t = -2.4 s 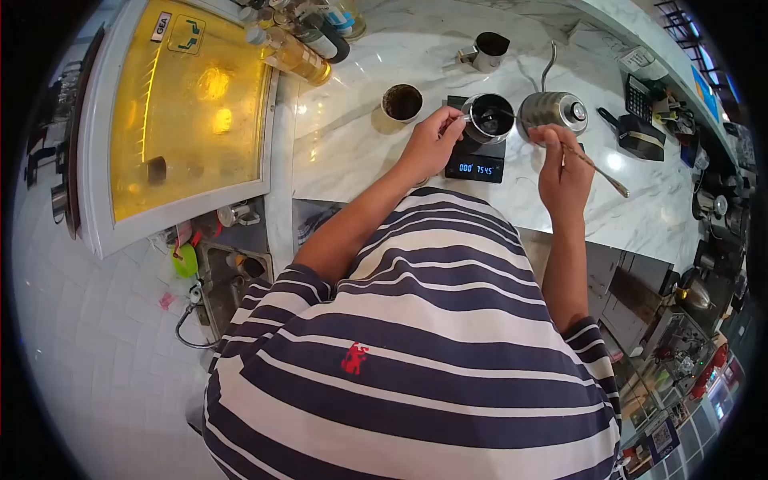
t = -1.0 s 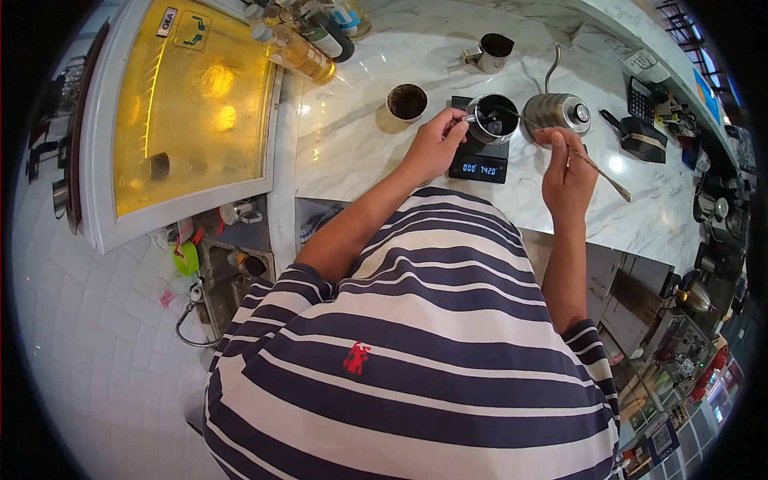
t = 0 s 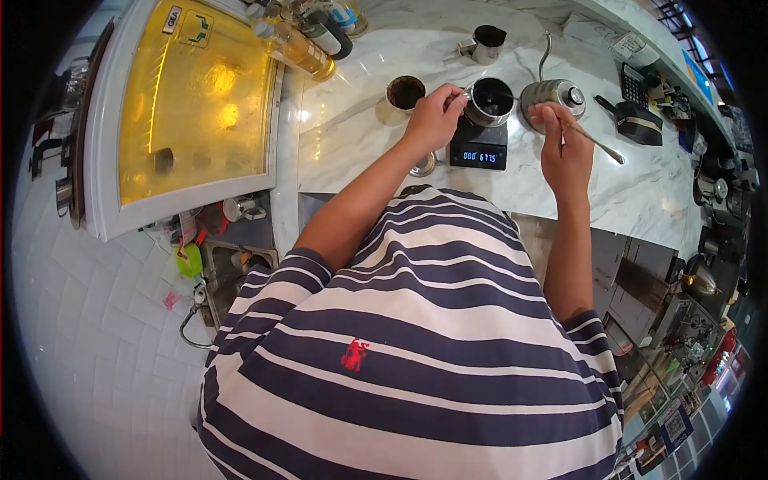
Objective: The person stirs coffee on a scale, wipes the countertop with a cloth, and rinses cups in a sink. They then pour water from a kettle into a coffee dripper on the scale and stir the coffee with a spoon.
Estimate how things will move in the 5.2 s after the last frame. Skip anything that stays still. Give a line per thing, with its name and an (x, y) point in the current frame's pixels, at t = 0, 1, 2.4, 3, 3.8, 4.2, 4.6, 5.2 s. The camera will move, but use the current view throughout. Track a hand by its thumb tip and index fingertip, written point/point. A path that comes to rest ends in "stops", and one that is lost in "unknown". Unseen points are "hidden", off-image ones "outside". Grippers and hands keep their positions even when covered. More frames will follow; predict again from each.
right hand: (545, 109)/(538, 108) (554, 113)/(545, 111) (554, 117)/(544, 116) (548, 124)/(540, 123) (546, 117)/(538, 117) (550, 116)/(542, 116) (554, 111)/(545, 111) (547, 114)/(541, 116)

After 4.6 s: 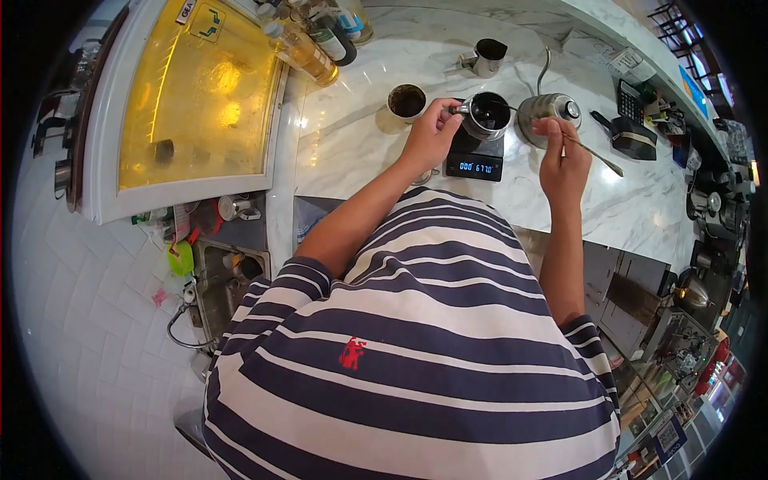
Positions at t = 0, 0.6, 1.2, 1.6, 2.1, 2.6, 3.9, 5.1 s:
long metal bar spoon: (558, 130) (556, 133) (575, 145) (568, 146) (560, 144) (563, 148) stops
left hand: (459, 118)/(458, 107) (458, 114)/(460, 106) (460, 117)/(460, 110) (465, 110)/(464, 107) (466, 110)/(461, 110) (465, 108)/(463, 110) (466, 97)/(463, 102) (467, 101)/(463, 105)
right hand: (551, 121)/(542, 122) (544, 124)/(538, 126) (578, 138)/(564, 134) (573, 140)/(560, 138) (563, 137)/(549, 136) (566, 143)/(553, 137) (578, 145)/(564, 138) (575, 143)/(560, 137)

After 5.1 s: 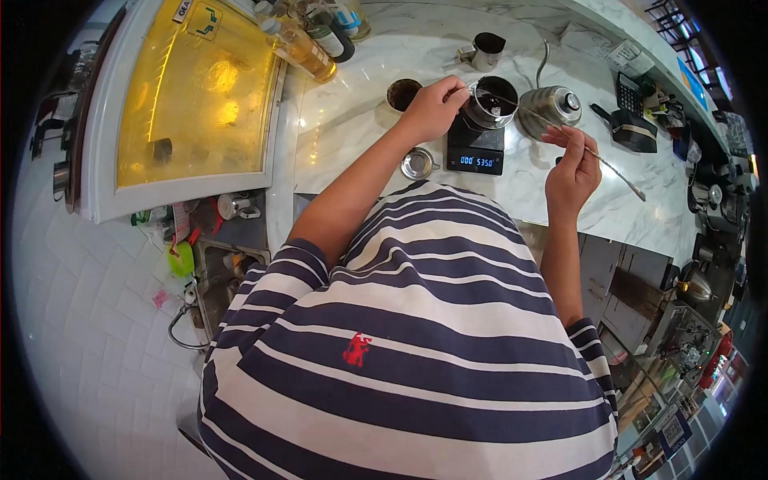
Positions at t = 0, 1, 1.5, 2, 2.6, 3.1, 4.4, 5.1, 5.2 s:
metal coffee dripper: (492, 102) (490, 103) (491, 101) (500, 88) (497, 87) (499, 35) stops
long metal bar spoon: (569, 136) (567, 137) (573, 138) (597, 128) (589, 118) (579, 49) (575, 50) (479, 71) (464, 71)
left hand: (467, 94)/(463, 98) (465, 95)/(463, 99) (466, 94)/(464, 98) (469, 77)/(468, 83) (469, 81)/(468, 86) (473, 28)/(473, 35) (437, 31)/(426, 18) (408, 124)/(390, 90) (411, 121)/(393, 89)
right hand: (576, 133)/(561, 128) (575, 134)/(559, 130) (584, 137)/(571, 133) (615, 132)/(597, 123) (602, 119)/(584, 115) (586, 46)/(571, 47) (581, 45)/(567, 45) (468, 70)/(463, 75) (453, 74)/(452, 76)

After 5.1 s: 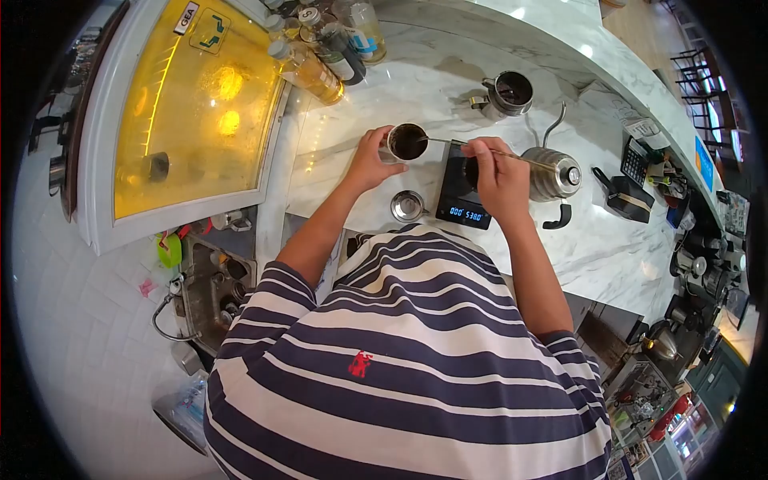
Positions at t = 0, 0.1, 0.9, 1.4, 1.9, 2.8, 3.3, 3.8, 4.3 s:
long metal bar spoon: (486, 150) (470, 146) (437, 151) (447, 137) (436, 53) (412, 36) stops
white paper cup with coffee grounds: (404, 144) (405, 143) (402, 148) (415, 148) (417, 110) (395, 90) stops
left hand: (405, 168)/(394, 130) (409, 166)/(397, 128) (409, 168)/(395, 133) (415, 169)/(407, 130) (423, 129)/(410, 96) (392, 129)/(371, 98) (376, 162)/(363, 141) (377, 183)/(368, 165) unknown
right hand: (475, 145)/(469, 146) (459, 144)/(458, 144) (425, 152)/(426, 151) (443, 132)/(445, 134) (427, 55)/(431, 66) (398, 44)/(410, 48) (436, 63)/(446, 57) (497, 190)/(511, 166) (471, 198)/(493, 155)

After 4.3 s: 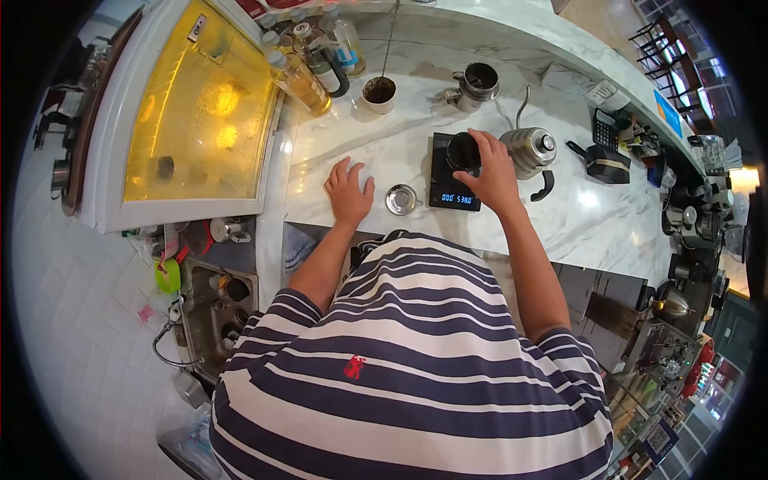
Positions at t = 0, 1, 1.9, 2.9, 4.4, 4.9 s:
glass of black coffee: (464, 152) (462, 151) (465, 153) (484, 130) outside outside
right hand: (459, 174)/(472, 130) (461, 170)/(460, 124) (465, 172)/(464, 124) (485, 151)/(481, 93) (500, 2)/outside outside

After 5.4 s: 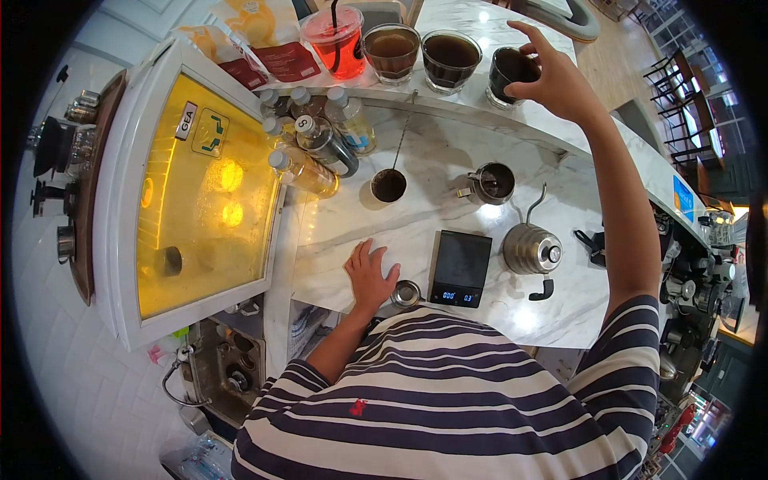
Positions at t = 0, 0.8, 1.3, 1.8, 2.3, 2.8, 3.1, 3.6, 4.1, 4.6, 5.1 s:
long metal bar spoon: (403, 134) (403, 134) (403, 134) (425, 160) (476, 182) (495, 189) (501, 189) (501, 174) (499, 170) stops
white paper cup with coffee grounds: (388, 186) (388, 186) (387, 188) (406, 202) (444, 212) (450, 213) (453, 215) stops
left hand: (397, 267)/(384, 249) (393, 263)/(380, 243) (390, 210)/(370, 176) (411, 218)/(400, 187) (447, 228)/(437, 193) (448, 229)/(443, 194) (448, 229)/(444, 196) (414, 234)/(402, 204) (408, 240)/(397, 214) (429, 224)/(421, 199) (473, 196)/(470, 188)
right hand: (513, 87)/(507, 23) (488, 180)/(511, 137) (402, 143)/(416, 131) (415, 162)/(417, 167) (463, 184)/(465, 186) (484, 189)/(484, 192) (492, 185)/(493, 189) (494, 169)/(495, 172) (495, 167)/(495, 167) (492, 169)/(493, 168) (496, 187)/(491, 170)

